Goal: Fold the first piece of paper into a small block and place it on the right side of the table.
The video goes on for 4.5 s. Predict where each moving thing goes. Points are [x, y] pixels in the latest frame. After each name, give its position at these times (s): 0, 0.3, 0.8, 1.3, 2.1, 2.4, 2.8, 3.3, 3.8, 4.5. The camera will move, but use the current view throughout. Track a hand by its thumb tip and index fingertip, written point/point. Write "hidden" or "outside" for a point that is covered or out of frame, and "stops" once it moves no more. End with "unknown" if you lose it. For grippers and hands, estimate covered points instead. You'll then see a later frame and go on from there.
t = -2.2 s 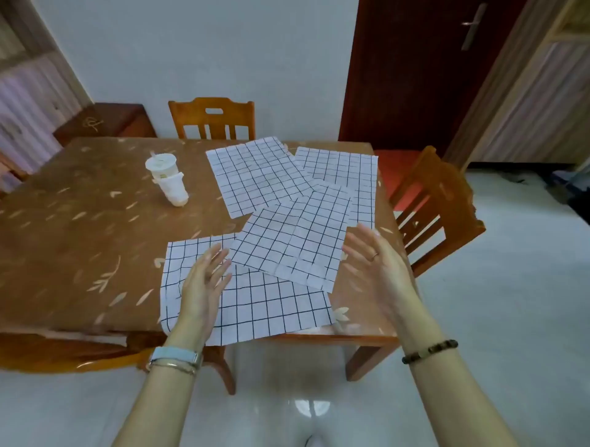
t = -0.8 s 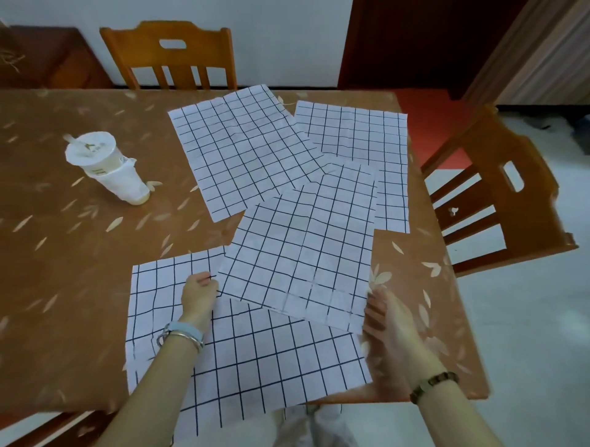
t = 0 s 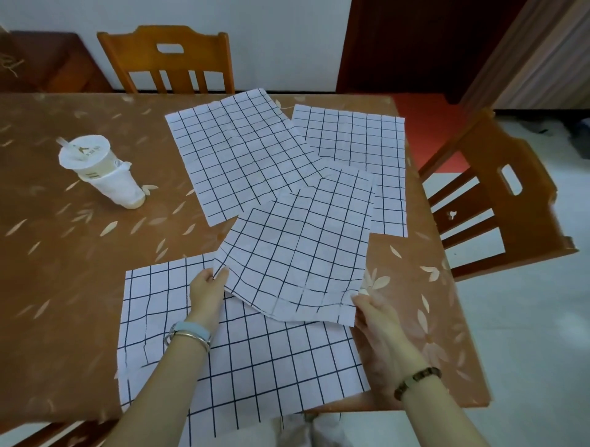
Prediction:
white grid-patterned paper sheet: [301, 245] [303, 237] [296, 179] [278, 114] [297, 209] [305, 236] [308, 270] [306, 296] [301, 286] [293, 271]
left hand: [227, 267]/[221, 271] [222, 236]/[216, 234] [203, 136]/[180, 139] [145, 72]/[146, 69] [187, 241]/[177, 196] [205, 254]/[213, 251] [213, 290]/[221, 297] [225, 309]/[238, 300] [237, 293]/[236, 276] [226, 274]/[226, 251]
right hand: [349, 298]/[355, 305] [367, 261]/[359, 262] [394, 152]/[381, 153] [415, 90]/[393, 82] [413, 213]/[402, 211] [415, 230]/[401, 226] [409, 275]/[401, 268] [406, 286]/[395, 291] [377, 270]/[371, 255] [362, 254]/[351, 237]

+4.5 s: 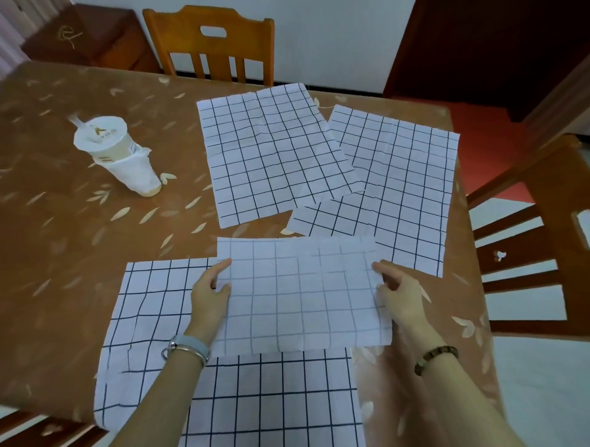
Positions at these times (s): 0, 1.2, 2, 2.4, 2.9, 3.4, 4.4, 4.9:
white grid-patterned paper sheet: [301, 295] [299, 294] [299, 294] [300, 293] [299, 294] [299, 295] [299, 296] [317, 296]
left hand: [227, 286]/[231, 261] [300, 281]/[298, 257] [296, 308]/[294, 278] [295, 324]/[285, 290] [261, 326]/[245, 291] [227, 327]/[206, 311] [232, 339]/[225, 344] [272, 317]/[270, 311]
right hand: [384, 290]/[374, 267] [308, 272]/[307, 249] [309, 297]/[311, 271] [309, 315]/[316, 286] [338, 314]/[349, 283] [317, 316]/[319, 290] [289, 347]/[295, 316] [302, 317]/[302, 302]

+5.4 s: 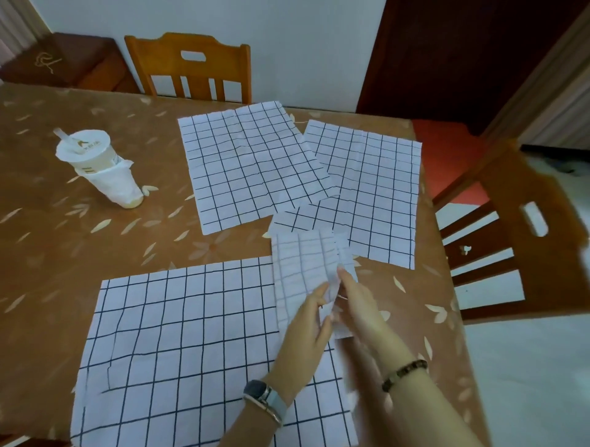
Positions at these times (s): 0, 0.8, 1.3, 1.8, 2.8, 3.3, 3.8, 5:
white grid-patterned paper sheet: [311, 279] [321, 287] [320, 286] [315, 287] [319, 288] [321, 287] [321, 280] [329, 290]
left hand: [332, 314]/[331, 299] [299, 308]/[295, 280] [300, 294]/[293, 268] [305, 274]/[288, 250] [299, 349]/[300, 322] [288, 348]/[299, 329] [299, 327]/[300, 320] [292, 283]/[293, 296]
right hand: [335, 268]/[325, 295] [349, 284]/[354, 272] [347, 276]/[344, 253] [316, 271]/[322, 245] [339, 335]/[332, 307] [352, 341]/[339, 324] [346, 323]/[341, 318] [358, 274]/[360, 279]

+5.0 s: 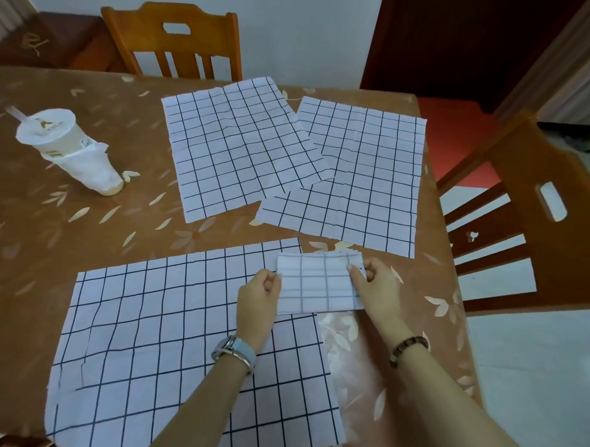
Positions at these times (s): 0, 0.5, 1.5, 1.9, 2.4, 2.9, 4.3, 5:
white grid-patterned paper sheet: [319, 282] [316, 281] [313, 280] [312, 279] [312, 281] [311, 277] [306, 279] [291, 279]
left hand: [279, 274]/[280, 288] [275, 273]/[275, 286] [308, 292]/[298, 261] [300, 290]/[288, 258] [296, 292]/[285, 263] [294, 312]/[287, 276] [288, 265]/[292, 279] [268, 265]/[272, 259]
right hand: [351, 265]/[354, 270] [349, 259]/[355, 265] [321, 280]/[327, 250] [325, 280]/[332, 248] [325, 287]/[329, 256] [323, 263]/[321, 244] [325, 257]/[327, 255] [307, 255]/[303, 256]

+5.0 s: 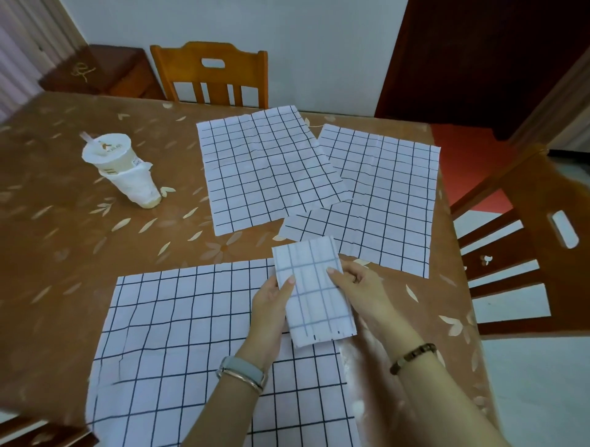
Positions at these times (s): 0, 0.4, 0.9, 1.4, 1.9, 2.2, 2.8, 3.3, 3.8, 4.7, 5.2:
white grid-patterned paper sheet: [313, 291] [302, 306] [275, 346] [268, 446] outside outside outside outside outside outside outside
left hand: [294, 277]/[296, 271] [268, 291]/[274, 290] [232, 338]/[246, 335] [204, 440]/[221, 422] outside outside outside outside outside outside outside
right hand: [329, 269]/[324, 270] [318, 284]/[315, 286] [297, 321]/[293, 319] [302, 416]/[308, 394] outside outside outside outside outside outside outside

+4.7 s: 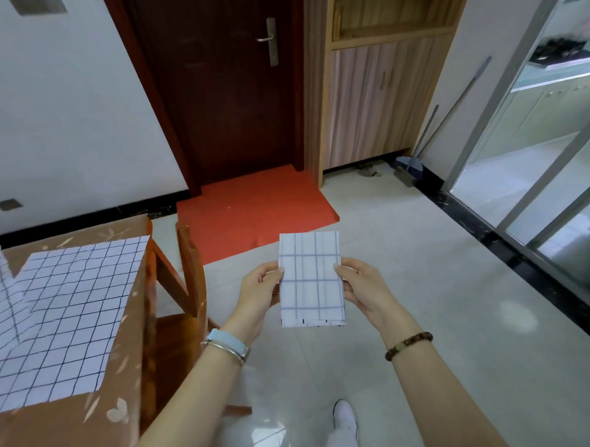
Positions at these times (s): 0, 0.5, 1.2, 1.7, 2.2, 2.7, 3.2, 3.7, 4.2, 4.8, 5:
white grid-patterned paper sheet: [312, 279] [324, 220] [289, 178] [238, 152] [204, 141] [182, 123] [164, 127] [121, 123] [88, 127] [56, 122] [50, 122]
left hand: [281, 270]/[289, 267] [297, 216]/[303, 212] [268, 177]/[271, 175] [218, 152]/[220, 150] [184, 142]/[186, 140] [165, 128]/[166, 124] [148, 130]/[149, 129] [105, 130]/[104, 128] [74, 133]/[72, 129] [45, 126]/[43, 127] [38, 126]/[37, 125]
right hand: [334, 267]/[328, 265] [341, 208]/[335, 208] [302, 166]/[297, 168] [250, 143]/[245, 145] [213, 132]/[208, 133] [186, 114]/[182, 116] [167, 118]/[164, 121] [123, 112]/[120, 115] [89, 117]/[87, 123] [55, 113]/[52, 117] [47, 115]/[43, 117]

